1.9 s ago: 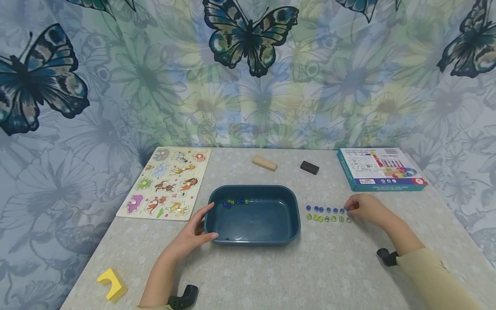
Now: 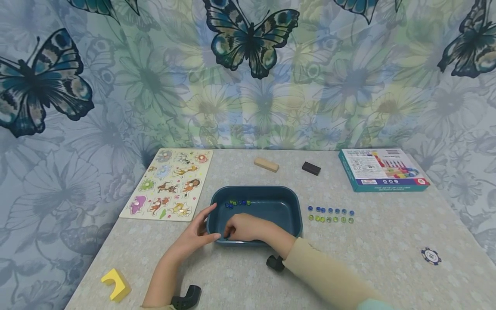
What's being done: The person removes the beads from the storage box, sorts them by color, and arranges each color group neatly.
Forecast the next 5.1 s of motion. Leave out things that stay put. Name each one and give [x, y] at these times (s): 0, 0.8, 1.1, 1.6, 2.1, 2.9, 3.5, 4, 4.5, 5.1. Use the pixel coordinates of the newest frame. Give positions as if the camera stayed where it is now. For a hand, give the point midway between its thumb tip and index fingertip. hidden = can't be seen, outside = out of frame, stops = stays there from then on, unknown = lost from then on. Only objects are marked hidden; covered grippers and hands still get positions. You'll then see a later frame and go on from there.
green glass bead: [228, 238] [239, 223] [262, 214] [342, 210] [359, 221] stops
right hand: [221, 238] [232, 224] [255, 214] [333, 210] [353, 222] [336, 200] [268, 189] [243, 196] [237, 200] [240, 202]

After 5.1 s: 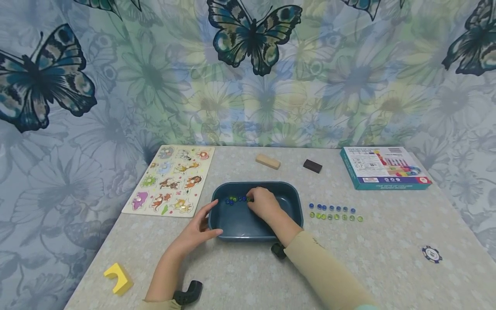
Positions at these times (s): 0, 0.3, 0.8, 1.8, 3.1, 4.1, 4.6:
green glass bead: [249, 199] [249, 202] [250, 203] [369, 220] hidden [366, 219] [366, 219]
right hand: [241, 199] [242, 204] [244, 203] [362, 223] [326, 201] [268, 230] [259, 234]

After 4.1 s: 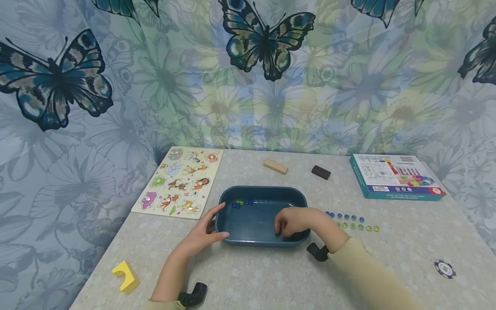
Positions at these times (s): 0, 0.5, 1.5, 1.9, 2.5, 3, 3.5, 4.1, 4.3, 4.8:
blue glass bead: [251, 202] [251, 202] [251, 202] [250, 202] [248, 210] [274, 217] [361, 210] [368, 219] stops
right hand: [275, 235] [266, 238] [243, 201] [242, 203] [242, 212] [269, 218] [352, 212] [361, 222] [358, 215] [312, 197]

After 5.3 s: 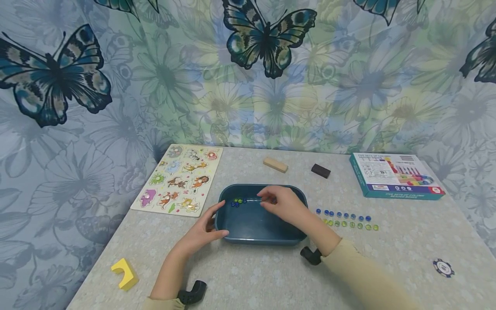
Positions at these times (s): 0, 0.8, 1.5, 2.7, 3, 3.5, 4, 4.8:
blue glass bead: [237, 205] [237, 205] [237, 205] [238, 212] [264, 205] [349, 202] [375, 218] [375, 218]
right hand: [253, 201] [225, 204] [229, 207] [231, 214] [258, 207] [340, 204] [368, 221] [366, 218]

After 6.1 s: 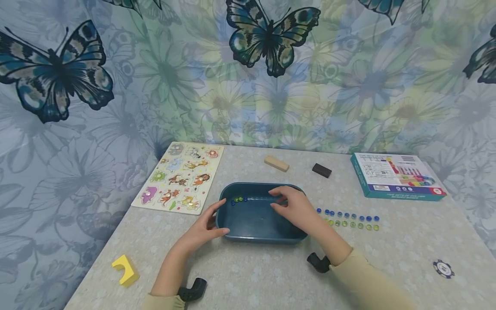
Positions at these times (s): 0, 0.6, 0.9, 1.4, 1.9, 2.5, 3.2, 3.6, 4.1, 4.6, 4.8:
blue glass bead: [245, 199] [245, 199] [245, 199] [245, 199] [245, 199] [246, 201] [245, 205] [246, 205] [253, 202] [317, 194] [353, 202]
right hand: [263, 200] [235, 196] [232, 195] [237, 194] [240, 199] [239, 202] [239, 208] [240, 207] [246, 203] [310, 197] [345, 204]

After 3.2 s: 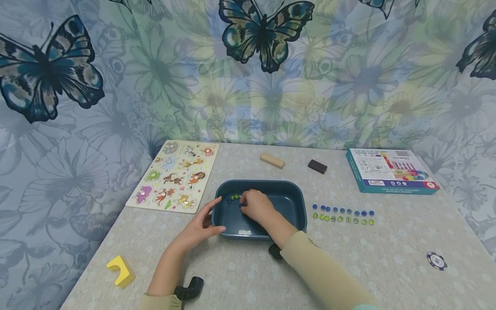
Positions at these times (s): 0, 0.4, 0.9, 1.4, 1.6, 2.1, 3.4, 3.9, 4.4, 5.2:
blue glass bead: [242, 203] [242, 203] [249, 200] [313, 191] [349, 198] [380, 212] hidden [379, 212] stops
right hand: [235, 207] [236, 205] [242, 201] [306, 193] [341, 200] [373, 217] [362, 205] [312, 192] [263, 198] [218, 198]

